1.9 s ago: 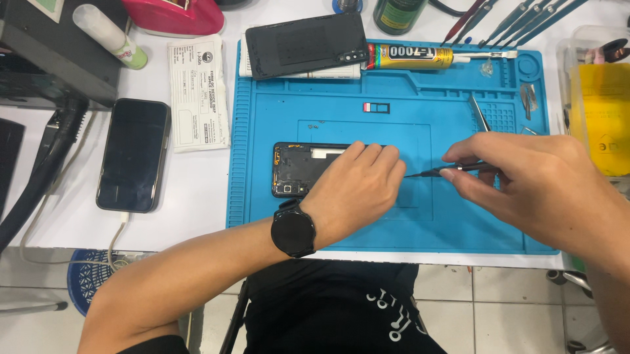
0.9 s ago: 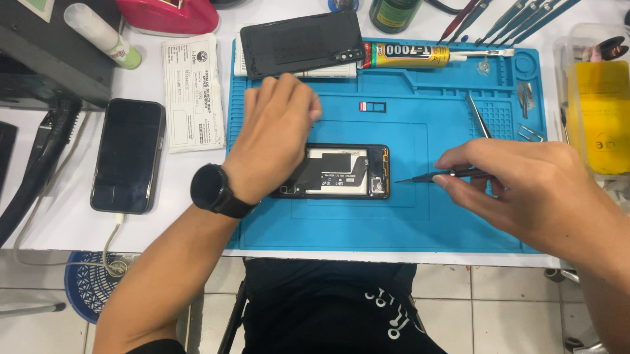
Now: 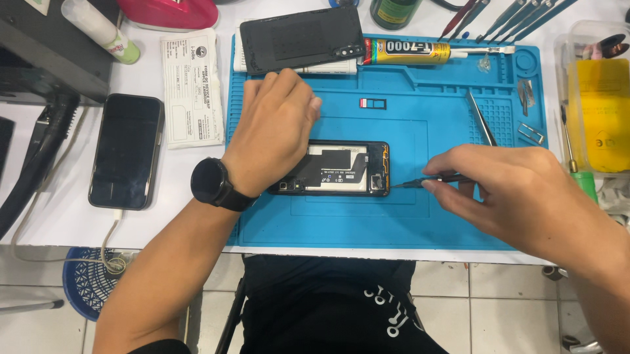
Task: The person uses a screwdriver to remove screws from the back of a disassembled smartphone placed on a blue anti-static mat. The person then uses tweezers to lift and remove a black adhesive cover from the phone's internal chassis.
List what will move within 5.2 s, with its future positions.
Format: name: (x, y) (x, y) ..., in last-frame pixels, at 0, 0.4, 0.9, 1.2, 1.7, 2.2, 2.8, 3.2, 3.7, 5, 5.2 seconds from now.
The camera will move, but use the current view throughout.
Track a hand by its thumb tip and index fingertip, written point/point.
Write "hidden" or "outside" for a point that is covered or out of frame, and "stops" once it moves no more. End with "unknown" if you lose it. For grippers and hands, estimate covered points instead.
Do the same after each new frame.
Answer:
precision screwdriver: (452, 178) (448, 181) (443, 182) (439, 184) (437, 184) (433, 191) (439, 186) (435, 185) (436, 183) (425, 179) (422, 179)
left hand: (312, 101)/(304, 116) (328, 107)/(314, 118) (324, 106)/(317, 112) (310, 100)/(320, 102) (312, 100)/(324, 87) (322, 113)/(331, 101) (362, 175)/(364, 155) (367, 201)/(373, 168) (370, 200)/(371, 170) (305, 115)/(310, 115) (303, 115)/(311, 113)
right hand: (435, 192)/(434, 176) (437, 191)/(428, 180) (430, 191)/(424, 179) (418, 196)/(425, 186) (420, 200)/(412, 184) (442, 202)/(410, 181) (416, 207)/(429, 185) (410, 209)/(426, 185) (421, 191)/(430, 187) (407, 192)/(407, 182) (404, 188)/(403, 184)

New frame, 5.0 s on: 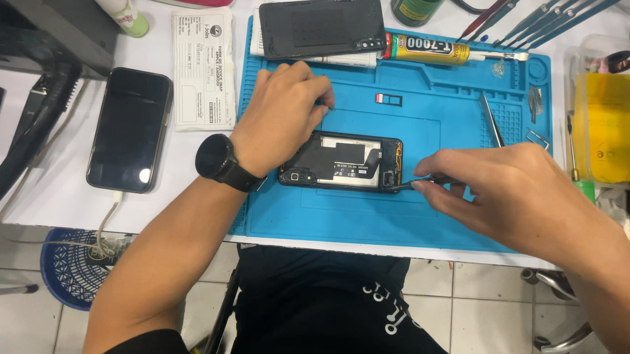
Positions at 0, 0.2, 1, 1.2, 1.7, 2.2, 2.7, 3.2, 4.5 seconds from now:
precision screwdriver: (444, 179) (442, 179) (427, 186) (432, 181) (427, 184) (424, 175) (427, 177) (431, 181) (475, 148)
left hand: (320, 107)/(326, 106) (318, 107)/(327, 105) (331, 99)/(327, 106) (358, 136)/(338, 131) (372, 203)/(384, 138) (372, 205)/(384, 138) (372, 204)/(385, 139) (372, 203)/(384, 138) (380, 169)/(377, 175)
right hand: (425, 190)/(425, 181) (423, 186)/(422, 182) (437, 197)/(407, 185) (405, 202)/(430, 173) (405, 201)/(445, 194) (409, 189)/(432, 183) (426, 194)/(414, 178) (408, 203)/(420, 175) (453, 158)/(459, 143)

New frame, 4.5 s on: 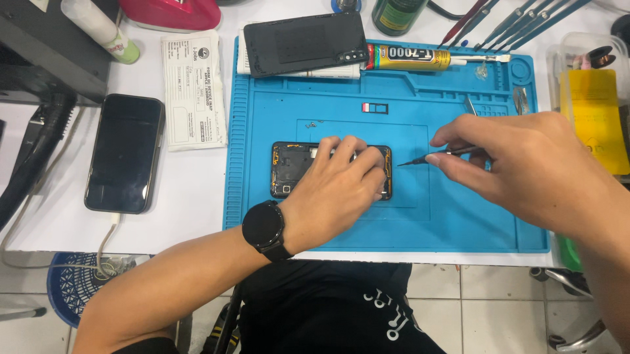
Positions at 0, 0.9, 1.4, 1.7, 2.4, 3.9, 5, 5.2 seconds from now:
precision screwdriver: (459, 151) (443, 130) (435, 125) (434, 124) (433, 124) (442, 126) (443, 127) (464, 131)
left hand: (369, 176)/(367, 183) (379, 176)/(369, 194) (374, 186)/(374, 196) (366, 171)/(365, 185) (364, 172)/(372, 147) (365, 171)/(371, 149) (380, 155)/(380, 148) (380, 144)/(380, 149)
right hand: (439, 163)/(443, 148) (427, 141)/(428, 129) (413, 133)/(416, 123) (403, 142)/(424, 127) (410, 148)/(417, 119) (409, 144)/(425, 123) (426, 143)/(426, 123) (449, 141)/(454, 121)

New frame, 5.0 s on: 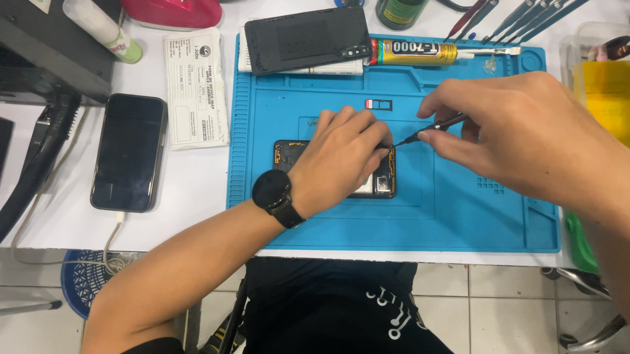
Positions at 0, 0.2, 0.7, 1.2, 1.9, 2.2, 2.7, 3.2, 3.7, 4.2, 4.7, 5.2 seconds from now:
precision screwdriver: (448, 123) (469, 127) (486, 139) (469, 146) (461, 154) (462, 155) (455, 195) (450, 192) (434, 196) (405, 194) (405, 193) (415, 195)
left hand: (384, 152)/(383, 145) (383, 141)/(383, 145) (378, 134)/(387, 150) (368, 137)/(384, 152) (310, 105)/(313, 113) (288, 109)/(306, 111) (364, 194)/(373, 183) (365, 195)/(381, 190) (357, 192)/(376, 189) (358, 193)/(372, 185) (367, 198)/(373, 188) (371, 196)/(372, 189)
right hand: (430, 140)/(430, 118) (454, 137)/(460, 116) (483, 135)/(493, 126) (468, 143)/(476, 137) (460, 150)/(463, 145) (462, 152)/(465, 148) (437, 196)/(441, 187) (435, 193)/(438, 184) (419, 205)/(415, 192) (424, 196)/(405, 191) (393, 208)/(437, 198) (416, 205)/(408, 191)

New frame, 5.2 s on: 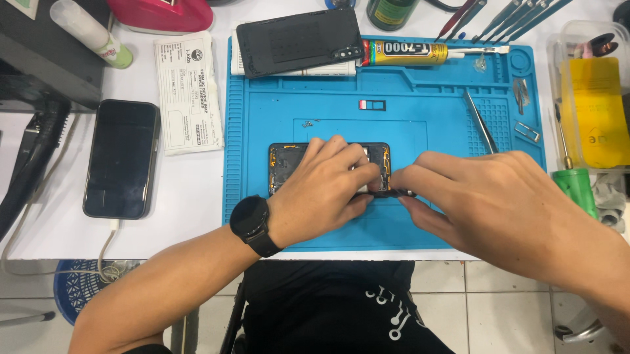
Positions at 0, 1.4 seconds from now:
precision screwdriver: (411, 194) (438, 152)
left hand: (367, 196)/(368, 189) (301, 117)/(299, 122)
right hand: (412, 204)/(403, 190) (436, 155)/(442, 154)

